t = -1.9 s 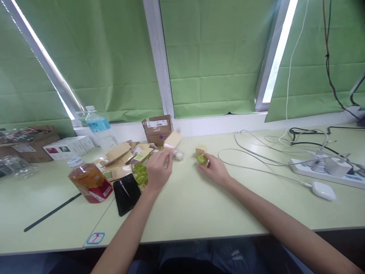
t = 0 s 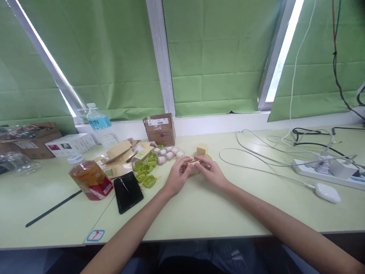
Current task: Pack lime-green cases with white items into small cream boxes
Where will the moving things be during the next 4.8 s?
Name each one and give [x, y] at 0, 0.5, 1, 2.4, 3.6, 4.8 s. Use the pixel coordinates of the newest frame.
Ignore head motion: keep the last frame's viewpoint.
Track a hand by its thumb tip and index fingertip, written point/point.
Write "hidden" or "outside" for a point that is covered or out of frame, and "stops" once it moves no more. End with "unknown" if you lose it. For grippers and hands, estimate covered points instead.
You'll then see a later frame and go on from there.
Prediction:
small cream cardboard box: [194, 165] [191, 161] [188, 161] [189, 160] [190, 164] [193, 163]
lime-green case with white item: [208, 156] [208, 156] [208, 156] [208, 156] hidden [209, 148]
left hand: [193, 165]/[194, 161] [193, 167]/[194, 162] [193, 167]/[188, 155] [193, 168]/[192, 159] [189, 163]/[183, 152] [194, 170]/[194, 156]
right hand: [196, 164]/[192, 159] [196, 165]/[193, 162] [194, 167]/[191, 163] [195, 169]/[191, 170] [199, 165]/[196, 166] [207, 154]/[211, 143]

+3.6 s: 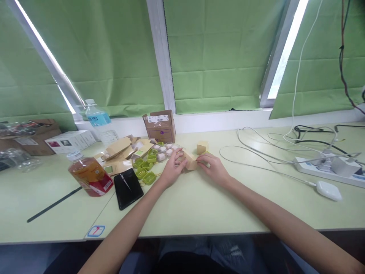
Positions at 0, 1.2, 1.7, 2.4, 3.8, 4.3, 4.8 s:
lime-green case with white item: hidden [208, 146] [200, 151] [202, 152] [195, 161] hidden hidden
left hand: [188, 160]/[183, 149] [193, 167]/[194, 153] [200, 172]/[198, 158] [198, 170]/[195, 150] [200, 177]/[193, 154] [198, 167]/[187, 159] [197, 167]/[193, 162]
right hand: [199, 162]/[195, 163] [207, 151]/[211, 141] [202, 156]/[205, 139] [200, 159]/[200, 147] [194, 168]/[196, 160] [197, 164]/[197, 160] [197, 160]/[199, 159]

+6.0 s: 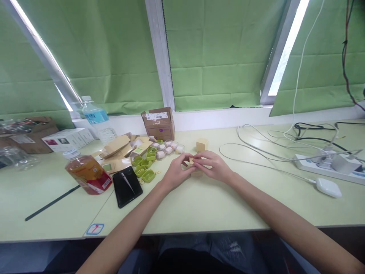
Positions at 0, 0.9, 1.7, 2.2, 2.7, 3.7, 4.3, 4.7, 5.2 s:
small cream cardboard box: [193, 161] [199, 149] [210, 148] [211, 144] stops
lime-green plastic case: [151, 153] [151, 153] [151, 153] [151, 153] [151, 153] [151, 153] [151, 154] [191, 166] [195, 169]
left hand: [197, 166]/[195, 159] [196, 170]/[187, 149] [193, 168]/[190, 154] [194, 168]/[191, 155] [181, 156]/[182, 153] [143, 152]/[131, 152] [152, 157]/[150, 152] [199, 174]/[195, 167] [169, 169]/[162, 166]
right hand: [197, 165]/[192, 164] [201, 151]/[202, 137] [212, 152]/[214, 140] [199, 162]/[197, 155] [198, 165]/[194, 167] [197, 165]/[194, 167] [198, 165]/[195, 168] [199, 165]/[190, 158] [186, 175]/[189, 168]

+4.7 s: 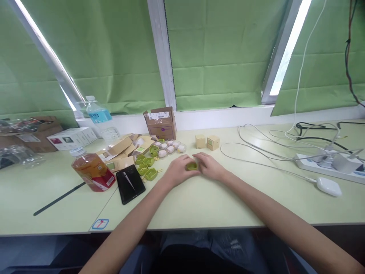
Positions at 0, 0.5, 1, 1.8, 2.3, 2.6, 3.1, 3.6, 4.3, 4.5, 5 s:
small gold clasp: [160, 170] [163, 168] [165, 165] [181, 160] [193, 157] [193, 156] [196, 160] [193, 162] [194, 162] [194, 162] hidden
left hand: [200, 172]/[196, 166] [170, 168]/[164, 165] [165, 166]/[168, 166] [195, 160]/[192, 162] [196, 160]/[195, 158] [193, 158]/[193, 155] [196, 169]/[193, 156] [198, 170]/[197, 156] [198, 169]/[196, 158] stops
right hand: [200, 164]/[192, 157] [188, 174]/[190, 167] [191, 174]/[189, 155] [192, 163]/[191, 162] [194, 160]/[192, 162] [196, 158]/[193, 158] [195, 161]/[195, 162] [194, 164]/[193, 165] [195, 163]/[194, 166] stops

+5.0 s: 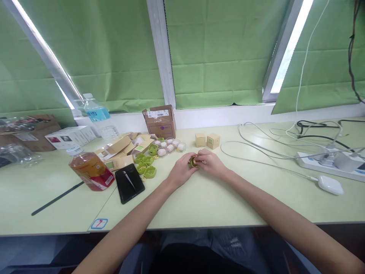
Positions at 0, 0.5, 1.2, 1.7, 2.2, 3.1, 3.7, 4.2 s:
right hand: [197, 162]/[194, 166] [195, 162]/[195, 165] [196, 161]/[194, 166] [196, 160]/[195, 165] [196, 162]/[196, 166] [196, 163]/[193, 163] [195, 162]/[196, 165] [192, 167]/[195, 170]

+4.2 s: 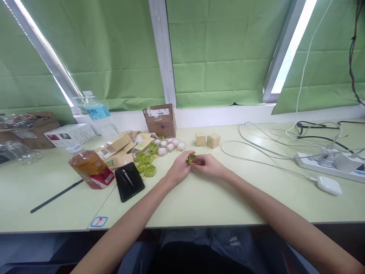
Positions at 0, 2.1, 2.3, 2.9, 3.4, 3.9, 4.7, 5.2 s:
small gold clasp: hidden hidden hidden hidden [192, 161] [196, 154] [199, 155] [195, 157]
right hand: [192, 167]/[195, 169] [201, 155]/[204, 156] [201, 152]/[203, 154] [193, 160]/[192, 160] [194, 167]/[190, 164] [197, 156]/[194, 157] [198, 157]/[197, 156] [196, 158]/[196, 159]

